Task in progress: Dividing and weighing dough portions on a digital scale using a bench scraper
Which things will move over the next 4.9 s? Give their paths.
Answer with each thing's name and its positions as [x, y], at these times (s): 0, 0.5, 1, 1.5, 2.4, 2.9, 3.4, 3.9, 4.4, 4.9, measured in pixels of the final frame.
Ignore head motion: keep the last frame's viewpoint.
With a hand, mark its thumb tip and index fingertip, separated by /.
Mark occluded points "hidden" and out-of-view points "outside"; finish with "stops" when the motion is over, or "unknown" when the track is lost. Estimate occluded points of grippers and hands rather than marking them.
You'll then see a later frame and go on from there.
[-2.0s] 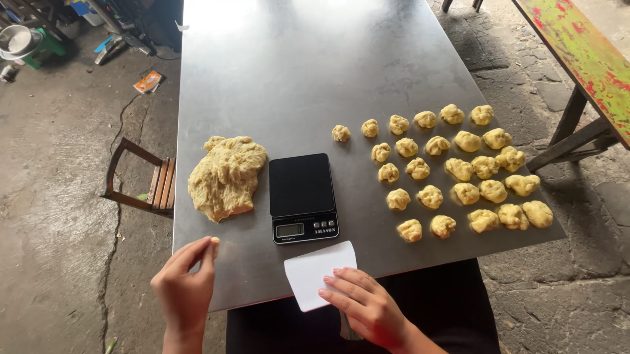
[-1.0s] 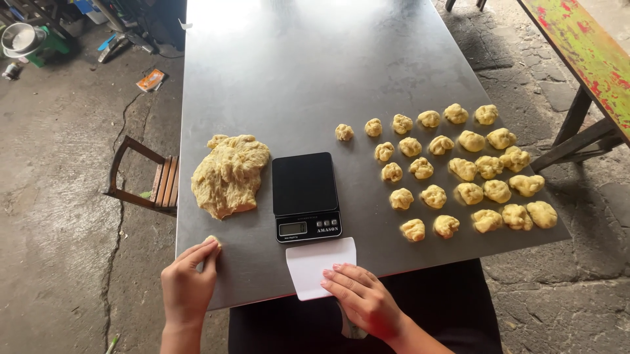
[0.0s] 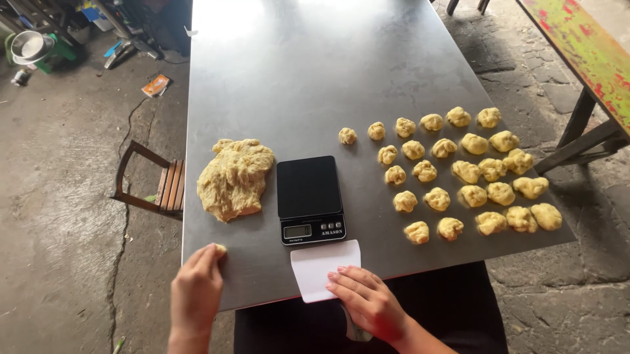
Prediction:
white plastic bench scraper: [325, 270] [327, 270] [327, 270] [328, 270] [328, 271] [326, 271] [330, 273] [332, 277] [214, 224] [202, 232]
small yellow dough piece: [219, 251] [262, 277] [249, 268] [266, 219] [297, 198] stops
left hand: [217, 258]/[218, 249] [249, 287]/[257, 275] [243, 273]/[249, 268] [262, 223]/[260, 218] [280, 193]/[279, 170] [215, 295]/[210, 285] [240, 216]/[194, 200] [218, 242]/[218, 235] [218, 244]/[212, 239] [215, 245]/[213, 241]
right hand: [339, 292]/[328, 286] [340, 291]/[330, 286] [339, 291]/[330, 286] [340, 292]/[330, 286] [339, 292]/[331, 287] [342, 290]/[328, 286] [347, 291]/[333, 287] [350, 295]/[336, 293] [234, 220]/[205, 209] [217, 233]/[195, 229]

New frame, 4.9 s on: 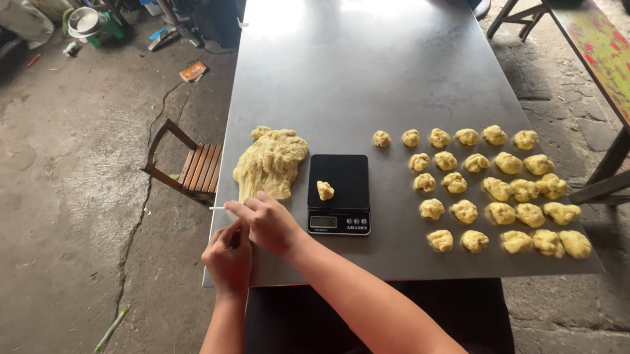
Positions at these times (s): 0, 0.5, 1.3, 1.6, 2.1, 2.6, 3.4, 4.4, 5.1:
white plastic bench scraper: [234, 209] [337, 253] [358, 271] [360, 272] [357, 269] [354, 270] [357, 272] stops
small yellow dough piece: [325, 191] [325, 191] [327, 191] [336, 185] [286, 220] [282, 225] [280, 231] [280, 231] [286, 227]
left hand: [242, 225]/[242, 221] [243, 225]/[241, 222] [321, 190]/[320, 186] [343, 192]/[335, 189] [278, 241]/[285, 216] [308, 251]/[288, 219] [313, 255]/[280, 221] [287, 236]/[259, 203] [289, 238]/[286, 225]
right hand: [247, 213]/[228, 206] [359, 261]/[357, 244] [381, 276]/[382, 271] [382, 275]/[382, 272] [380, 276]/[381, 269] stops

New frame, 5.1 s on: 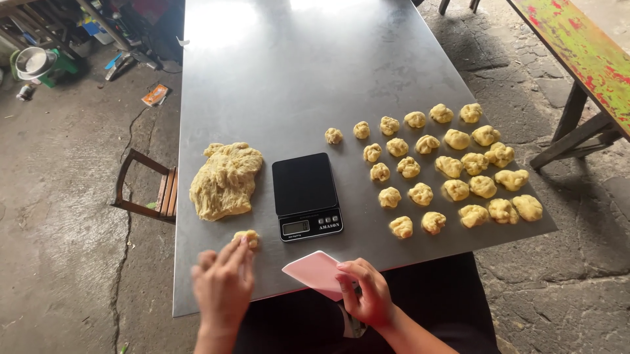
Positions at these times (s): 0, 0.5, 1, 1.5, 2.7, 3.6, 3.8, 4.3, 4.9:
small yellow dough piece: [247, 240] [249, 242] [246, 245] [249, 249] [289, 169] [289, 169] [289, 169] [292, 168] [281, 174]
left hand: [250, 251]/[245, 238] [268, 265]/[245, 237] [252, 254]/[237, 236] [244, 256]/[230, 236] [246, 236]/[246, 231] [222, 265]/[222, 270] [232, 248]/[230, 254] [286, 175]/[281, 172] [273, 177]/[271, 174]

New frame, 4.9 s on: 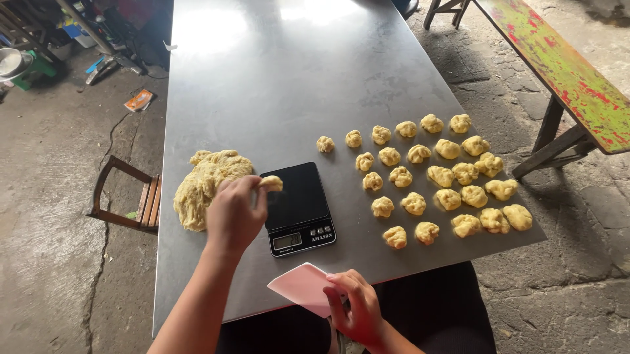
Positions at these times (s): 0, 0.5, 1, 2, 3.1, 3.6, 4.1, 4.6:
white plastic bench scraper: [304, 289] [310, 285] [253, 259] [222, 250] [293, 296] [288, 293] stops
small yellow dough piece: [271, 184] [240, 248] [230, 261] [236, 247] [240, 250] [240, 250] [244, 249] [281, 192]
left hand: [262, 187]/[260, 184] [233, 272]/[224, 259] [231, 266]/[226, 262] [234, 269]/[221, 257] [191, 224]/[180, 218] [224, 226]/[211, 209] [248, 256]/[243, 243] [287, 192]/[278, 190]
right hand: [327, 290]/[331, 280] [330, 288]/[338, 268] [268, 261]/[262, 235] [242, 257]/[222, 237] [315, 303]/[316, 278] [310, 298]/[308, 276] stops

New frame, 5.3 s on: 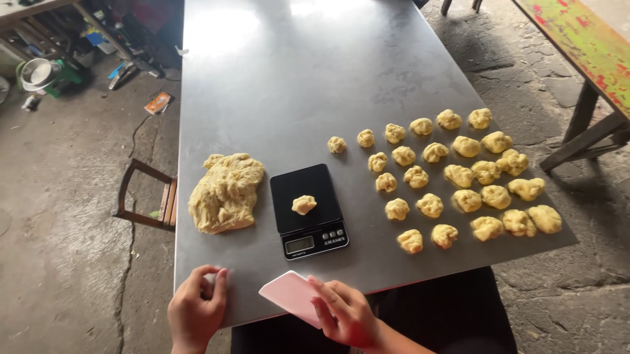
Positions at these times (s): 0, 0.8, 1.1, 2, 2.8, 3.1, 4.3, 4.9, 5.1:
white plastic bench scraper: [295, 298] [291, 300] [292, 301] [297, 300] [295, 284] [254, 262] [231, 261] [226, 268] [223, 259]
small yellow dough piece: [304, 205] [304, 205] [304, 205] [254, 223] [249, 259] [240, 268] [245, 255] stops
left hand: [223, 273]/[217, 274] [220, 273]/[215, 278] [226, 266]/[212, 256] [249, 231]/[242, 221] [244, 271]/[239, 264] [241, 272]/[236, 267] [236, 275]/[232, 268] [234, 281]/[234, 276] [231, 282]/[232, 276]
right hand: [315, 302]/[314, 279] [310, 304]/[310, 282] [312, 303]/[312, 281] [317, 300]/[316, 281] [309, 283]/[310, 254] [263, 266]/[257, 237] [242, 274]/[228, 251] [245, 284]/[224, 262] [235, 278]/[222, 254]

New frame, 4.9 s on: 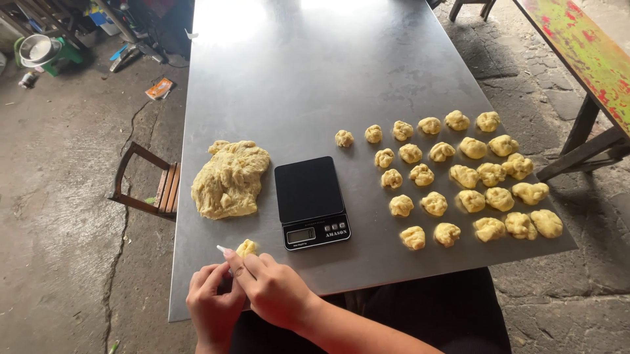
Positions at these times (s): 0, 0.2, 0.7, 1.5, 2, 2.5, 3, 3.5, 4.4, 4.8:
white plastic bench scraper: [228, 256] [227, 247] [312, 272] [340, 251] [338, 252] [336, 254] [321, 274] [282, 295] [280, 290] [263, 282]
small yellow dough piece: [247, 249] [247, 246] [247, 252] [247, 252] [251, 252] [296, 189] [303, 193] stops
left hand: [234, 270]/[234, 265] [231, 271]/[233, 266] [223, 258]/[223, 259] [229, 216]/[229, 196] [253, 259]/[249, 246] [294, 191]/[295, 190] [223, 256]/[213, 245] [228, 256]/[215, 248] [233, 268]/[218, 233] [253, 272]/[240, 267]
right hand: [247, 273]/[228, 250] [237, 267]/[226, 242] [334, 278]/[338, 251] [355, 257]/[367, 238] [354, 259]/[365, 238] [354, 261]/[364, 241] [346, 286]/[352, 266] [299, 298]/[288, 275] [290, 288]/[284, 273] [269, 277]/[275, 261]

